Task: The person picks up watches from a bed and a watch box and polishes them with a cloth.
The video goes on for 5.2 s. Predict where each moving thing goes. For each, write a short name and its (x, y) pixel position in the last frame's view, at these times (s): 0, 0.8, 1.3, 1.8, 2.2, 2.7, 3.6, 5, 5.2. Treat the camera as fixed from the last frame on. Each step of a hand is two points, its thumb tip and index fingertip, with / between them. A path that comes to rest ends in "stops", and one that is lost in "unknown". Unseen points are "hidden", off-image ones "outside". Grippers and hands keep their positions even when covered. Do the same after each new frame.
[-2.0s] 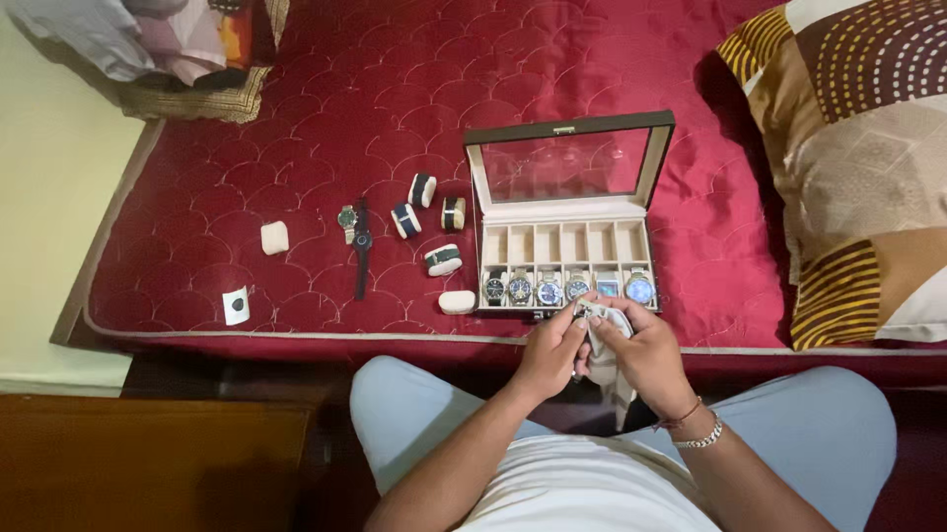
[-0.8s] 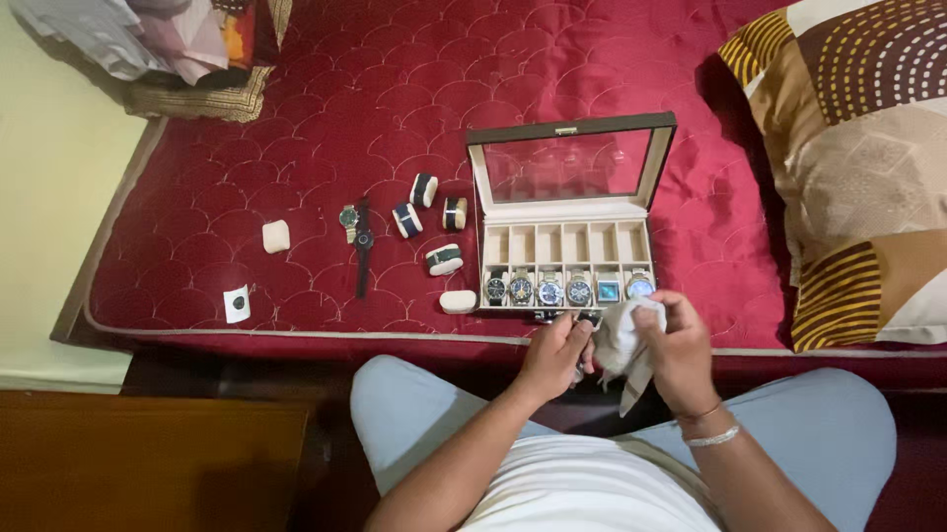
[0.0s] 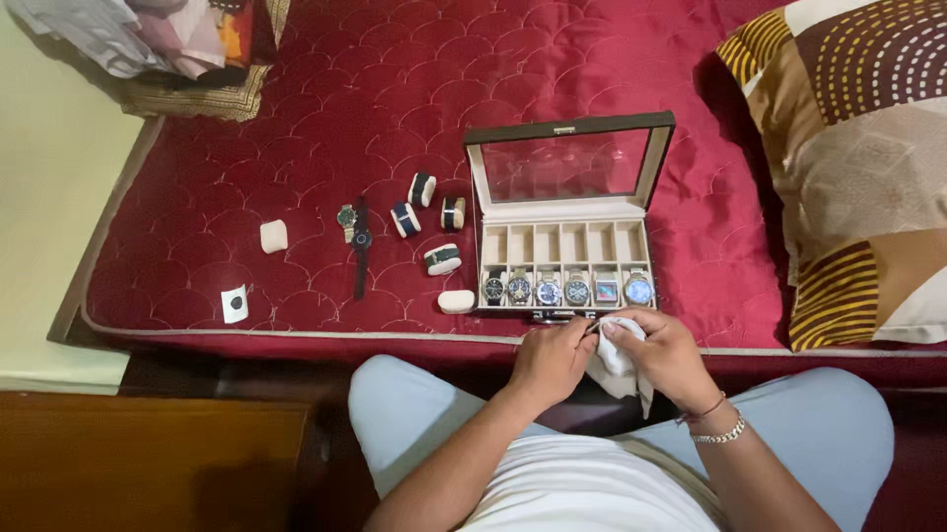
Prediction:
silver watch with black strap: (587, 334) (590, 328) (593, 332) (588, 339) (590, 331) (561, 381) (568, 321) (564, 332) (563, 328)
white polishing cloth: (618, 358) (626, 352) (623, 361) (616, 350) (622, 358) (605, 352) (614, 347) (588, 347) (586, 345)
left hand: (596, 339)/(589, 330) (598, 333)/(588, 349) (596, 333)/(594, 343) (599, 341)/(580, 344) (597, 345)/(583, 316) (575, 346)/(575, 331) (577, 325)/(588, 320) (526, 291)/(540, 294) (542, 297)/(570, 297)
right hand: (609, 331)/(601, 327) (644, 299)/(628, 297) (611, 324)/(600, 320) (599, 336)/(604, 324) (619, 321)/(622, 325) (590, 331)/(586, 313) (616, 321)/(624, 309) (560, 355)/(579, 315) (559, 350)/(577, 314)

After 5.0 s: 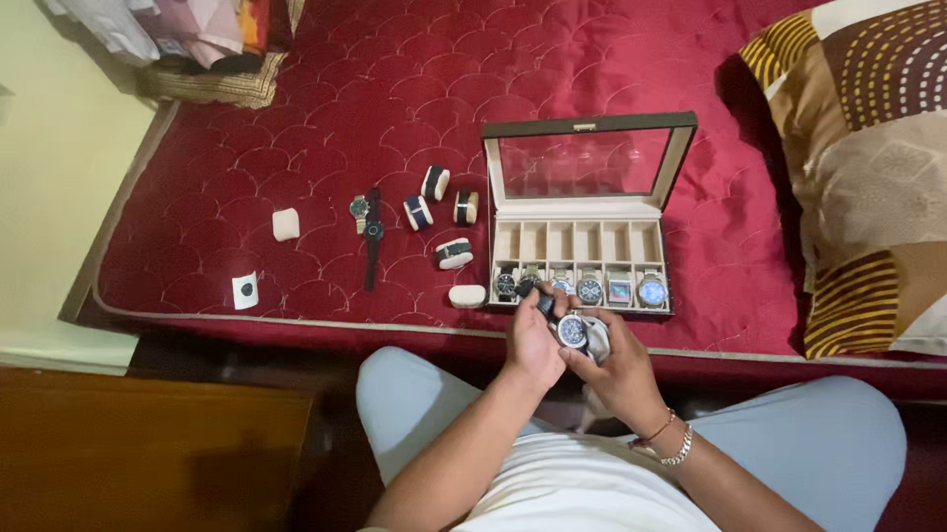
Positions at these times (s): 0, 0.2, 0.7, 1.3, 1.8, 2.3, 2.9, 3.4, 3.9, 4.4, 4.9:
white polishing cloth: (596, 347) (594, 345) (595, 348) (575, 335) (573, 339) (578, 341) (571, 332) (569, 333) (567, 345) (596, 360) (589, 366)
left hand: (535, 289)/(549, 293) (552, 296)/(580, 296) (544, 294)/(576, 301) (562, 297)/(588, 304) (560, 292)/(585, 297) (564, 298)/(587, 303) (563, 300)/(589, 306) (561, 302)/(586, 309) (556, 297)/(580, 303) (558, 301)/(610, 290) (559, 304)/(625, 300)
right hand: (568, 354)/(588, 315) (566, 349)/(587, 313) (595, 344)/(595, 321) (578, 349)/(574, 330) (573, 347)/(570, 329) (574, 350)/(573, 332) (570, 347)/(565, 330) (568, 343)/(564, 325) (566, 347)/(560, 328) (605, 328)/(601, 314) (593, 349)/(586, 331)

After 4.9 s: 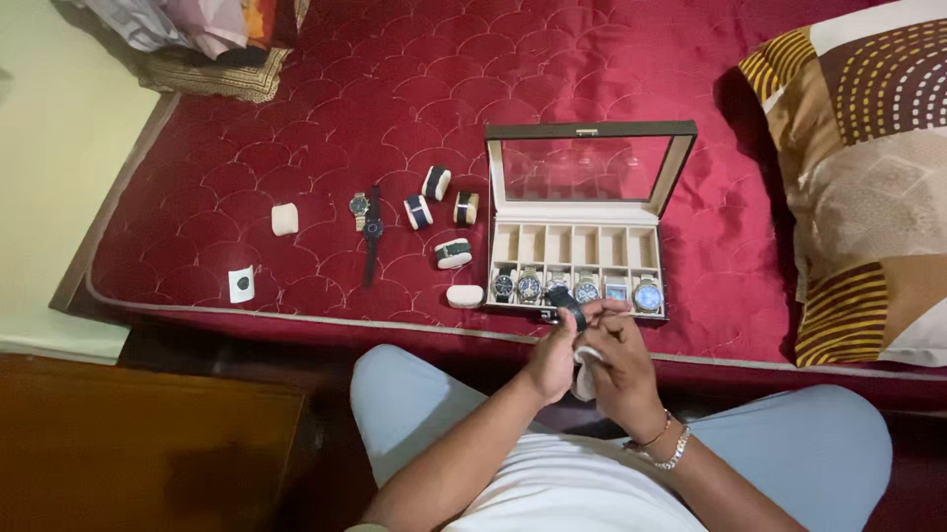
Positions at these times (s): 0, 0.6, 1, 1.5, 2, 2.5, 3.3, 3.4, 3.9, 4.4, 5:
silver watch with black strap: (579, 334) (580, 338) (580, 339) (583, 348) (583, 346) (581, 353) (585, 347) (587, 349) (586, 338) (581, 333) (582, 330)
white polishing cloth: (586, 371) (588, 366) (589, 369) (594, 374) (592, 371) (601, 372) (597, 378) (598, 379) (605, 367) (627, 370) (600, 363)
left hand: (558, 308)/(623, 307) (558, 305)/(612, 306) (563, 304)/(615, 307) (562, 304)/(612, 311) (565, 300)/(619, 307) (559, 297)/(616, 306) (573, 309)/(609, 300) (580, 312)/(616, 307) (581, 312)/(623, 310) (556, 305)/(591, 322) (560, 313)/(600, 319)
right hand: (590, 354)/(584, 336) (592, 344)/(585, 325) (588, 344)/(578, 326) (596, 341)/(582, 326) (600, 345)/(583, 324) (620, 335)/(609, 323) (592, 359)/(590, 338) (595, 359)/(593, 339) (598, 345)/(601, 327) (648, 359)/(656, 349) (585, 354)/(591, 342)

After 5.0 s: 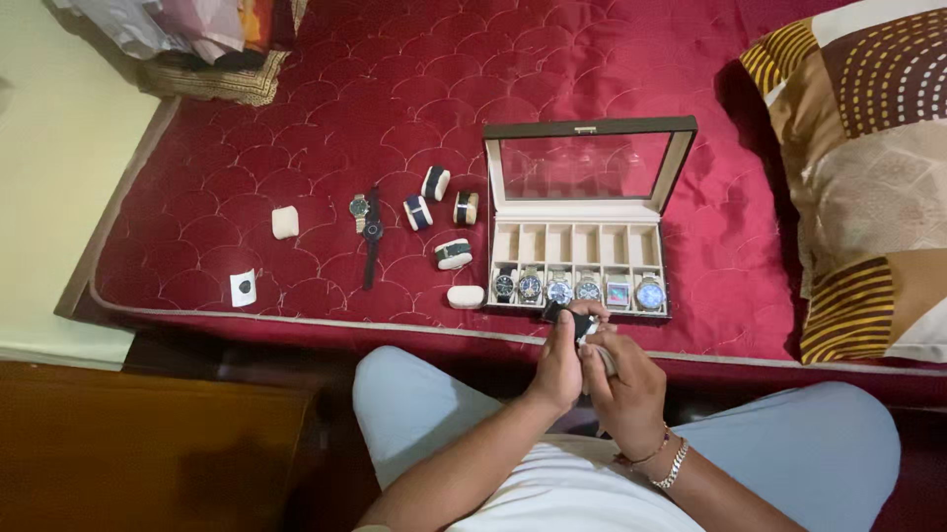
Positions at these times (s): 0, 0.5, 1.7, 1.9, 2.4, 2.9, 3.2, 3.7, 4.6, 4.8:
silver watch with black strap: (583, 328) (584, 331) (580, 323) (584, 331) (578, 320) (577, 319) (568, 311) (576, 317) (592, 339) (590, 342)
white polishing cloth: (601, 362) (598, 371) (578, 331) (604, 337) (605, 384) (603, 386) (621, 383) (650, 349) (618, 351) (619, 358)
left hand: (560, 311)/(601, 317) (564, 315)/(600, 323) (560, 304)/(603, 302) (563, 302)/(607, 300) (557, 303)/(598, 311) (603, 353)/(591, 303) (585, 322)/(579, 300) (591, 331)/(585, 308) (586, 352)/(596, 324) (588, 353)/(596, 320)
right hand: (586, 353)/(592, 340) (590, 347)/(599, 341) (588, 347)/(584, 327) (600, 330)/(601, 316) (585, 349)/(586, 333) (596, 348)/(584, 333) (587, 366)/(586, 336) (663, 314)/(661, 303) (604, 351)/(608, 328) (611, 352)/(615, 327)

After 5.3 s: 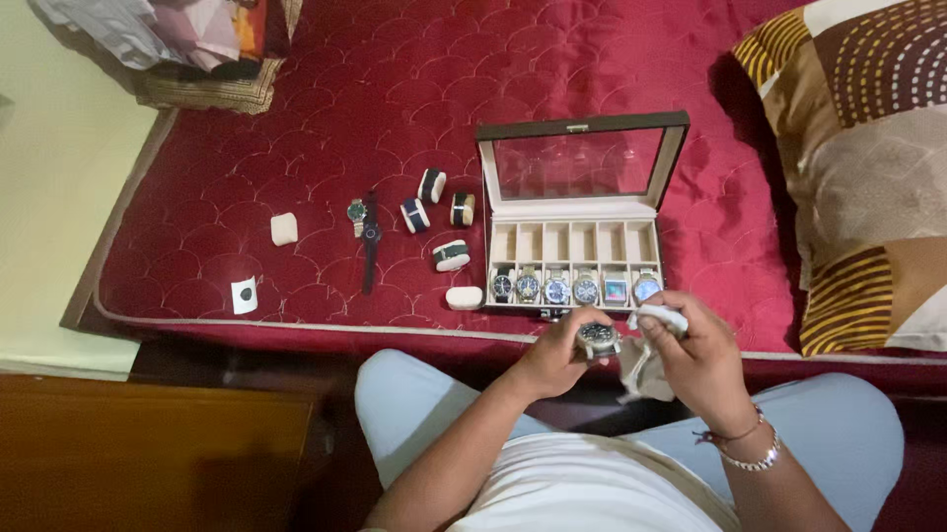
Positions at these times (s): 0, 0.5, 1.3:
white polishing cloth: (648, 355) (613, 361) (624, 347)
left hand: (610, 361)/(604, 324) (592, 346)/(596, 315) (609, 343)/(607, 315)
right hand: (639, 324)/(644, 309) (610, 362)/(605, 332) (612, 337)/(625, 319)

